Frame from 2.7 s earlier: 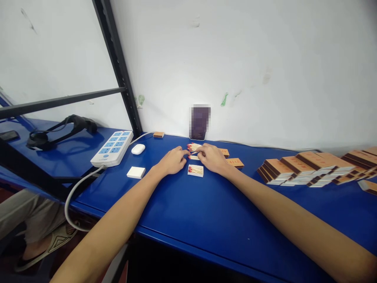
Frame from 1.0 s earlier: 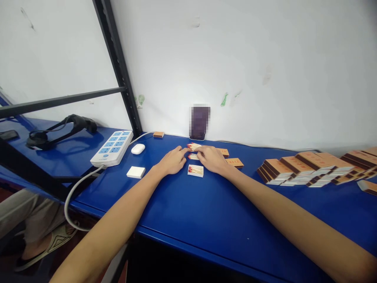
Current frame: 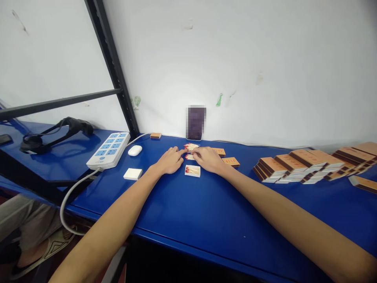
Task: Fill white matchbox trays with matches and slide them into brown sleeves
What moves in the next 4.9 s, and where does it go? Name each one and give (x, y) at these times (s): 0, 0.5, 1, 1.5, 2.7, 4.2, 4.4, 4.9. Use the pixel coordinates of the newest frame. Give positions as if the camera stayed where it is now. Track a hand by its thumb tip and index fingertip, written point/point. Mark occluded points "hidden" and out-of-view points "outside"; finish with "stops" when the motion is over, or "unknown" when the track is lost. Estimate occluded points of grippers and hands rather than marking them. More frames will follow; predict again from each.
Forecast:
left hand: (182, 157)/(187, 151) (182, 158)/(188, 153) (190, 158)/(188, 155) (190, 158)/(189, 157) (188, 157)/(187, 159) (183, 161)/(187, 159) (183, 161)/(186, 160) (181, 162)/(186, 162)
right hand: (195, 153)/(192, 156) (195, 152)/(191, 152) (192, 157)/(191, 159) (191, 158)/(192, 160) (196, 163)/(198, 165) (203, 165)/(198, 167) (197, 166)/(195, 169) (195, 156)/(197, 161)

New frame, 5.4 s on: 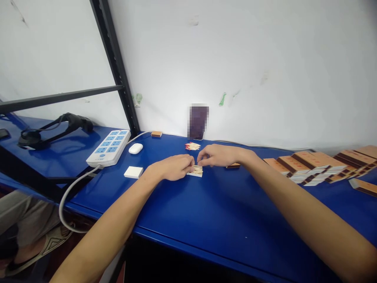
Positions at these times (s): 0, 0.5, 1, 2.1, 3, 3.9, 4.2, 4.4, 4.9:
left hand: (194, 168)/(191, 171) (193, 168)/(191, 170) (191, 160)/(187, 165) (188, 162)/(190, 166) (183, 155)/(189, 158) (188, 159)/(190, 163) (190, 159)/(190, 164) (188, 158)/(191, 160) (186, 156)/(191, 159)
right hand: (200, 165)/(201, 167) (200, 169)/(201, 169) (200, 165)/(201, 167) (195, 173)/(194, 167) (195, 173)/(195, 167) (200, 173)/(201, 168) (202, 159)/(201, 161) (200, 154)/(196, 152) (198, 150)/(193, 146)

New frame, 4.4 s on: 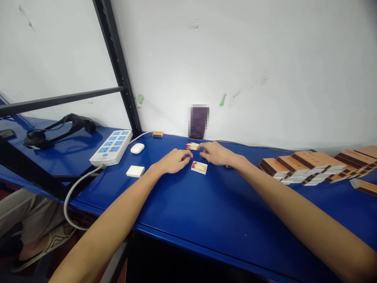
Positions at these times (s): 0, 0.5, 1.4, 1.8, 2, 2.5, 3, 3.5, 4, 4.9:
left hand: (189, 158)/(192, 160) (186, 156)/(192, 159) (184, 156)/(190, 156) (194, 162)/(200, 159) (198, 169)/(198, 164) (186, 158)/(189, 156) (185, 158)/(187, 159) (186, 158)/(189, 158) (186, 159)/(187, 161) (186, 158)/(186, 161)
right hand: (201, 153)/(197, 152) (199, 150)/(194, 145) (194, 155)/(187, 151) (205, 149)/(198, 146) (201, 153)/(196, 153) (197, 157)/(195, 159) (197, 158)/(197, 161) stops

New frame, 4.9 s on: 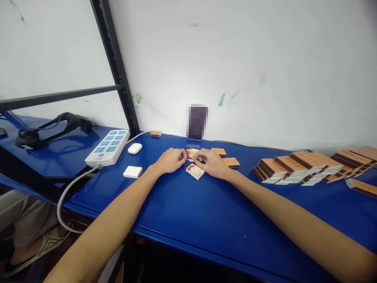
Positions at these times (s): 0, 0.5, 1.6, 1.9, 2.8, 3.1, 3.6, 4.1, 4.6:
left hand: (184, 159)/(185, 161) (185, 159)/(186, 161) (184, 159)/(189, 158) (184, 159)/(189, 160) (184, 161)/(193, 159) (183, 161)/(192, 157) stops

